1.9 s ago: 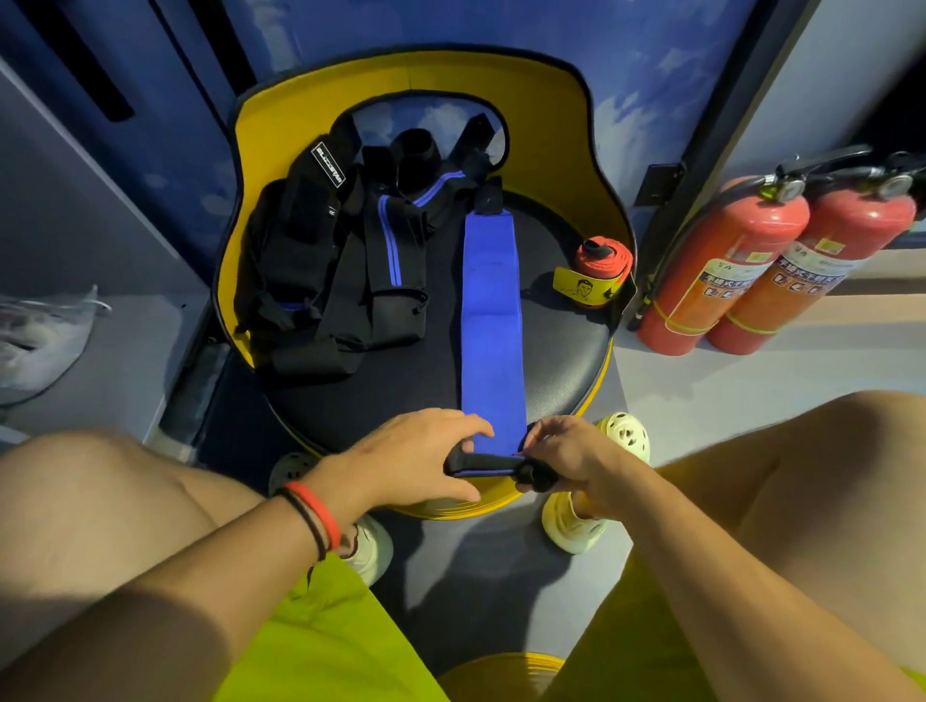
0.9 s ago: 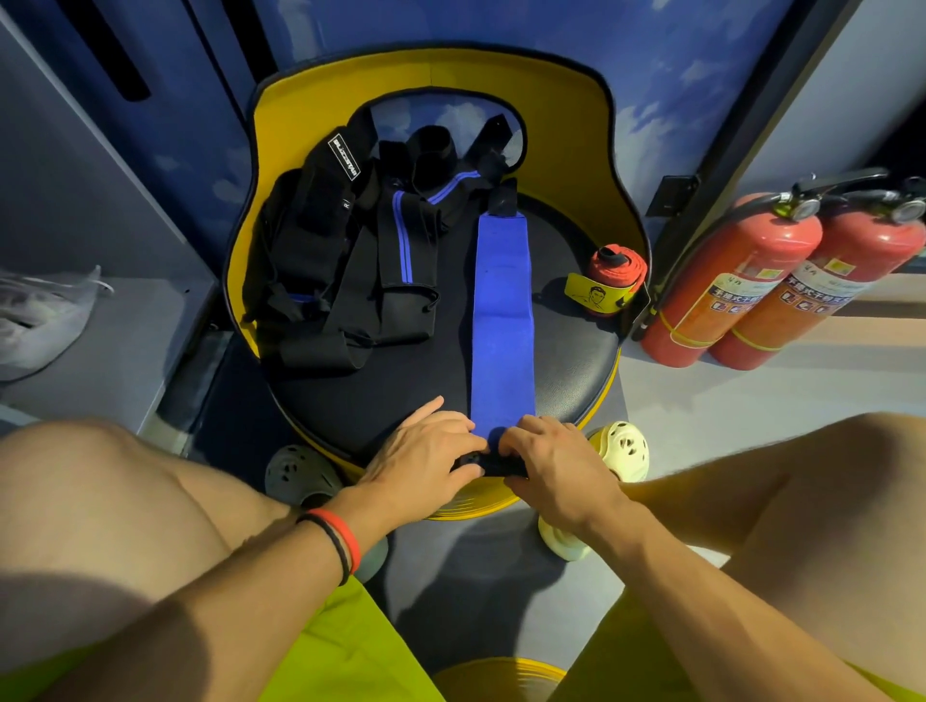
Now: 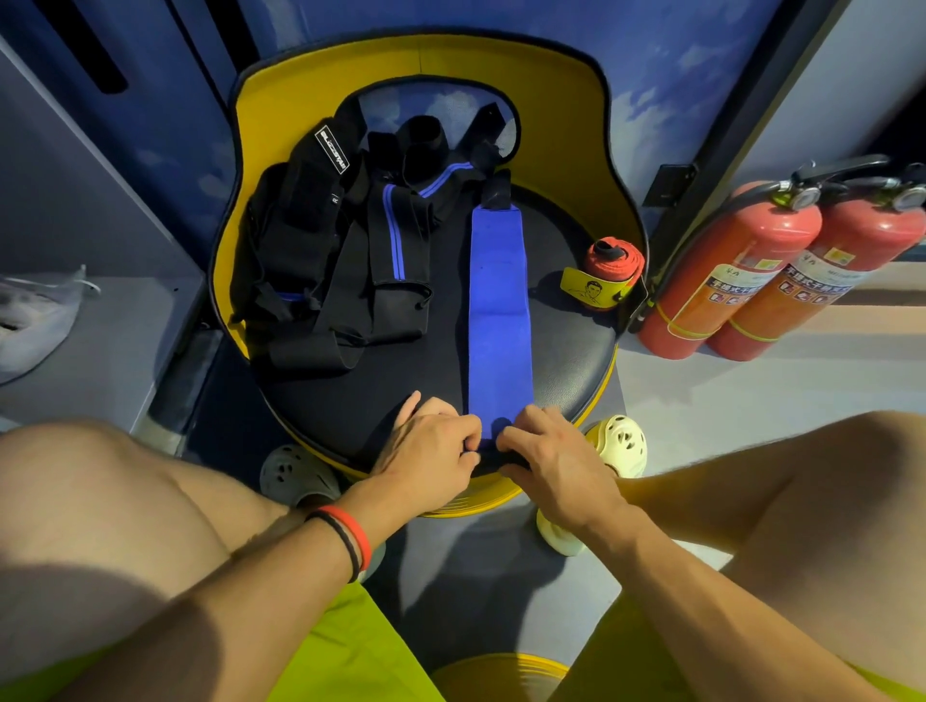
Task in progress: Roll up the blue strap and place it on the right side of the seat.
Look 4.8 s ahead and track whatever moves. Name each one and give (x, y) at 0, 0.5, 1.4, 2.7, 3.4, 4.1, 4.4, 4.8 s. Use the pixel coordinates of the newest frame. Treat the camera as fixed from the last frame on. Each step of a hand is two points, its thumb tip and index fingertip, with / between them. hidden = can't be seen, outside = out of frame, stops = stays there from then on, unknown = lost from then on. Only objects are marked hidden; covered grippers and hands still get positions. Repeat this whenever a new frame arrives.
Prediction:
left hand: (477, 452)/(472, 454) (479, 439)/(470, 443) (485, 418)/(473, 409) (479, 391)/(459, 401) (477, 404)/(467, 378) (478, 386)/(464, 378) (475, 388)/(463, 378) (479, 378)/(473, 382)
right hand: (500, 468)/(499, 447) (509, 465)/(509, 449) (515, 432)/(528, 425) (516, 433)/(522, 401) (512, 403)/(524, 391) (521, 398)/(533, 385) (510, 426)/(519, 388) (508, 410)/(520, 390)

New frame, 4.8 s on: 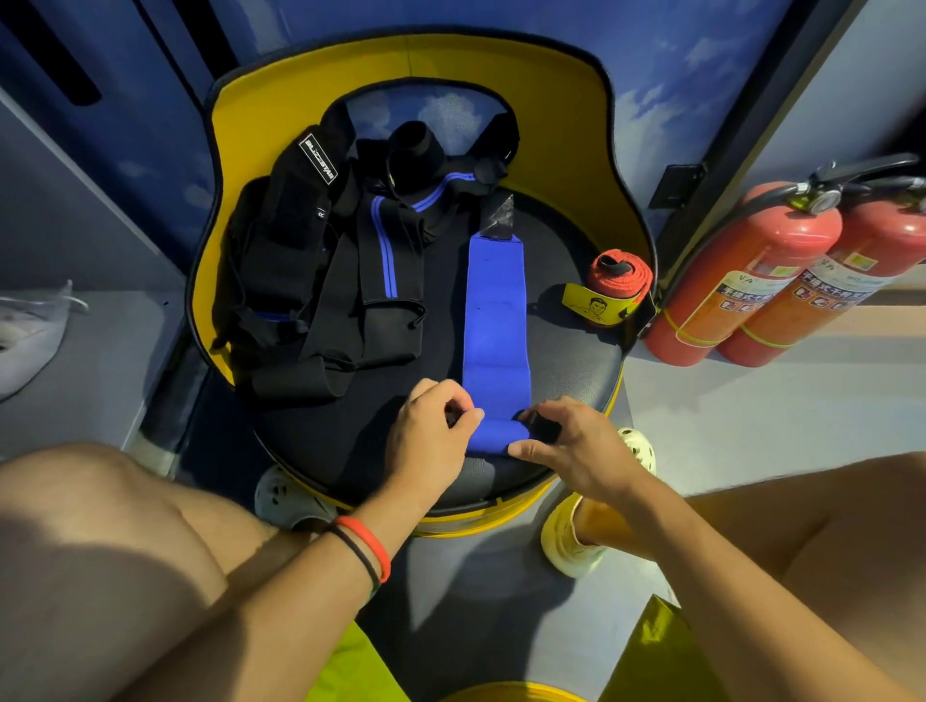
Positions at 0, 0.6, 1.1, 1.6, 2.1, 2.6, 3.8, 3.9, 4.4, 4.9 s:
blue strap: (496, 350) (495, 344) (494, 344) (494, 340) (502, 334) (489, 354) (501, 337) (501, 335) (501, 339) (508, 379)
left hand: (476, 407)/(469, 411) (488, 417)/(477, 399) (480, 390)/(460, 382) (478, 375)/(474, 376) (491, 396)/(477, 389) (471, 389)/(442, 435) (489, 364)/(464, 358) (492, 360)/(468, 361) (491, 353)/(464, 366) (501, 405)/(454, 439)
right hand: (507, 442)/(520, 416) (546, 413)/(547, 410) (515, 429)/(518, 386) (505, 418)/(529, 375) (496, 407)/(510, 378) (491, 407)/(512, 381) (511, 378)/(535, 375) (510, 378)/(528, 355) (501, 414)/(519, 371) (525, 434)/(534, 405)

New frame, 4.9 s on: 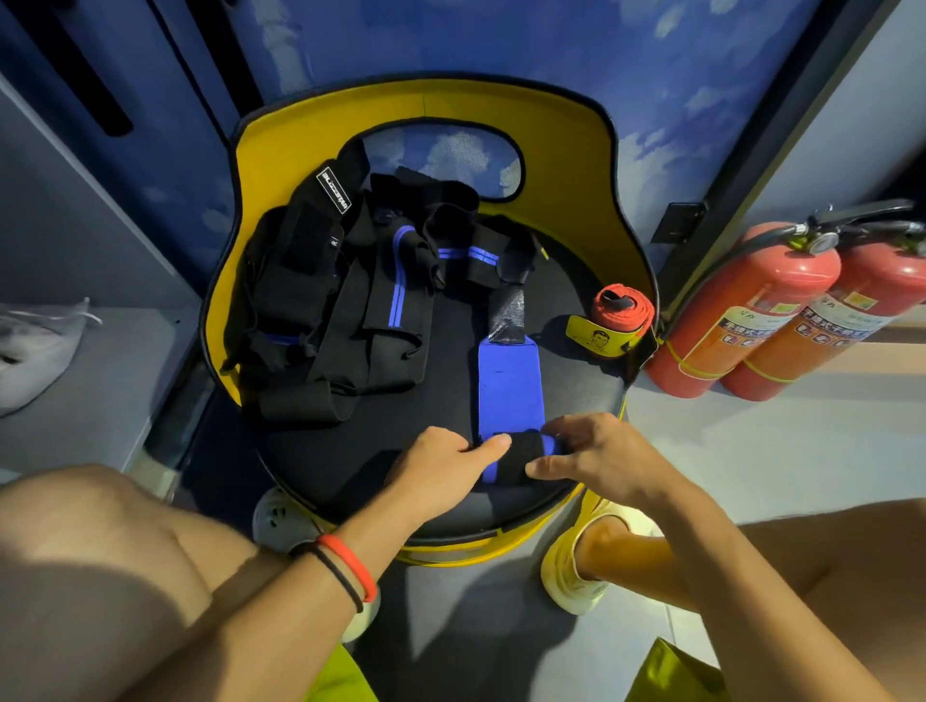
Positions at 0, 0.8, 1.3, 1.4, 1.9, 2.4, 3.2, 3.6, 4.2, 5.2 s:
blue strap: (511, 408) (515, 392) (514, 384) (516, 384) (514, 449) (512, 453) (514, 424) (503, 423) (498, 424) (496, 412)
left hand: (503, 434)/(456, 467) (512, 432)/(491, 394) (505, 383)/(497, 390) (506, 386)/(496, 394) (506, 430)/(461, 465) (504, 470)/(493, 431) (516, 424)/(489, 435) (517, 453)/(493, 400) (500, 475)/(500, 398) (507, 460)/(494, 388)
right hand: (526, 464)/(536, 435) (532, 398)/(556, 419) (514, 436)/(534, 382) (519, 432)/(537, 382) (519, 474)/(524, 465) (517, 471)/(531, 452) (505, 440)/(529, 412) (504, 458)/(514, 408) (515, 460)/(516, 397) (486, 452)/(497, 390)

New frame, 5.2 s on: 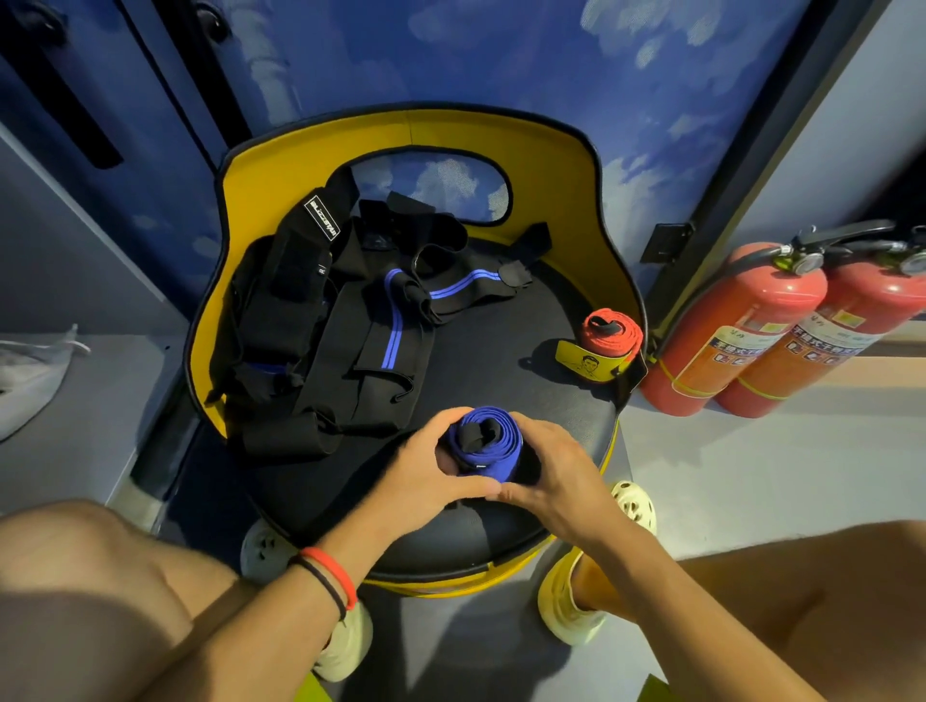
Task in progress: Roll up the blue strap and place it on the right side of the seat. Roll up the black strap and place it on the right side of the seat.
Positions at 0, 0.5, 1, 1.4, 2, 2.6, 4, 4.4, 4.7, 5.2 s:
blue strap: (485, 443) (500, 393) (535, 293) (587, 290) (598, 291) stops
black strap with white logo: (289, 281) (289, 281) (289, 281) (289, 281) (289, 281) (289, 281) (287, 261) (310, 258) (361, 239) (416, 295)
left hand: (497, 492)/(483, 417) (508, 436)/(492, 365) (541, 331)/(525, 280) (573, 326)/(585, 276) (550, 330)/(566, 259) (369, 335)/(379, 304) (308, 294)/(293, 258) (315, 256)/(314, 212) (360, 265)/(371, 207) (400, 281)/(393, 218)
right hand: (475, 484)/(485, 419) (524, 438)/(524, 372) (585, 375)/(593, 330) (568, 365)/(581, 313) (569, 350)/(582, 313) (439, 332)/(443, 285) (407, 299)/(414, 293) (395, 282)/(400, 284) (407, 222)/(388, 250) (445, 306)/(440, 316)

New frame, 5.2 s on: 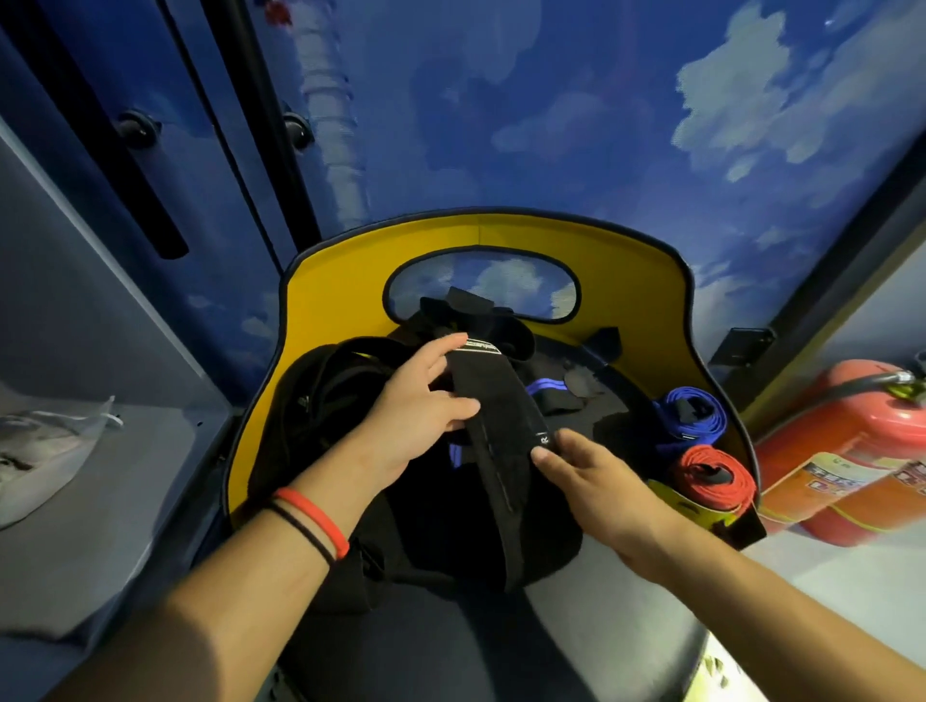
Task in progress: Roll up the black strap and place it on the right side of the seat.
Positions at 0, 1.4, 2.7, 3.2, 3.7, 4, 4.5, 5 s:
black strap with white logo: (514, 456) (595, 584) (549, 591) stops
black strap with white logo: (362, 557) (362, 557) (362, 557) (341, 514) (404, 408) (408, 401) (420, 456) (420, 478)
black strap with blue stripes: (456, 452) (456, 452) (440, 430) (419, 451) stops
left hand: (475, 409)/(470, 337) (560, 466)/(572, 433) (337, 408)/(358, 399) (341, 436)/(353, 428) (379, 390)/(393, 388) (379, 399)/(392, 386) (428, 447)/(449, 410) (394, 392)/(427, 436)
right hand: (530, 447)/(522, 456) (580, 599)/(619, 596) (440, 445)/(449, 425) (345, 595)/(342, 552) (456, 400)/(461, 402) (480, 401)/(471, 413) (439, 496)/(445, 409) (423, 495)/(449, 498)

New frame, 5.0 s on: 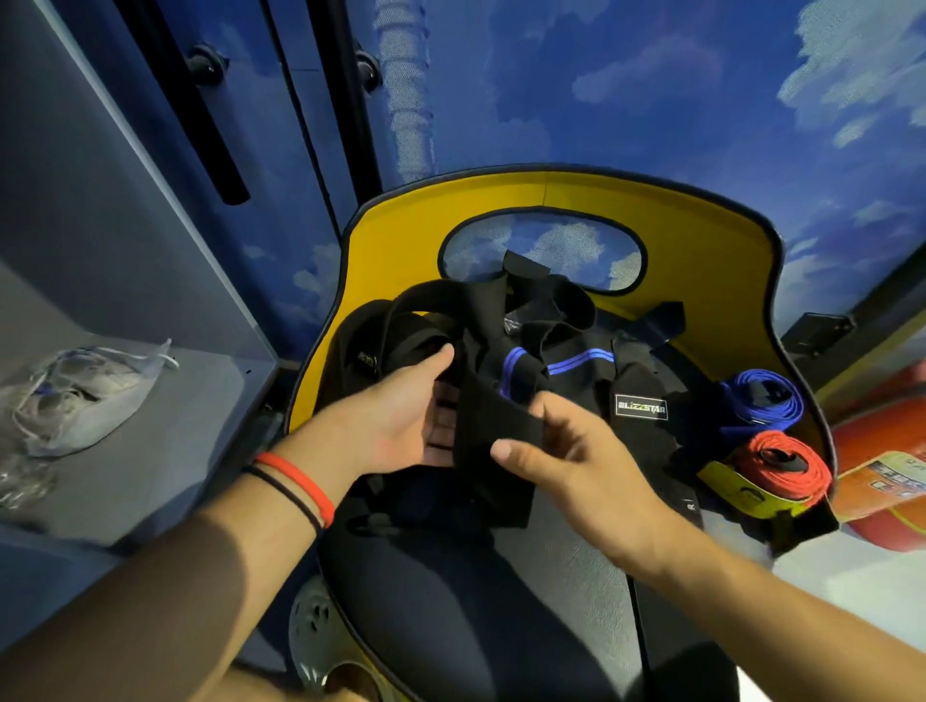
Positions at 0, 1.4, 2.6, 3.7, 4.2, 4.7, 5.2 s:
black strap with white logo: (673, 608) (673, 608) (709, 572) (729, 559) (709, 490) (673, 493) (694, 499)
black strap with white logo: (492, 434) (540, 486) (589, 575) (611, 553) (584, 500) (578, 513) (584, 517)
black strap with blue stripes: (514, 369) (514, 369) (488, 347) (452, 371) stops
left hand: (455, 349)/(484, 397) (477, 436)/(497, 458) (459, 407)/(458, 356) (596, 391)/(598, 354) (583, 355)/(599, 312) (574, 360)/(586, 323) (603, 368)/(601, 324)
right hand: (491, 452)/(521, 456) (588, 374)/(580, 357) (668, 494)/(669, 488) (632, 423)/(651, 382) (684, 356)/(666, 337) (648, 355)/(628, 346) (655, 354)/(638, 347)

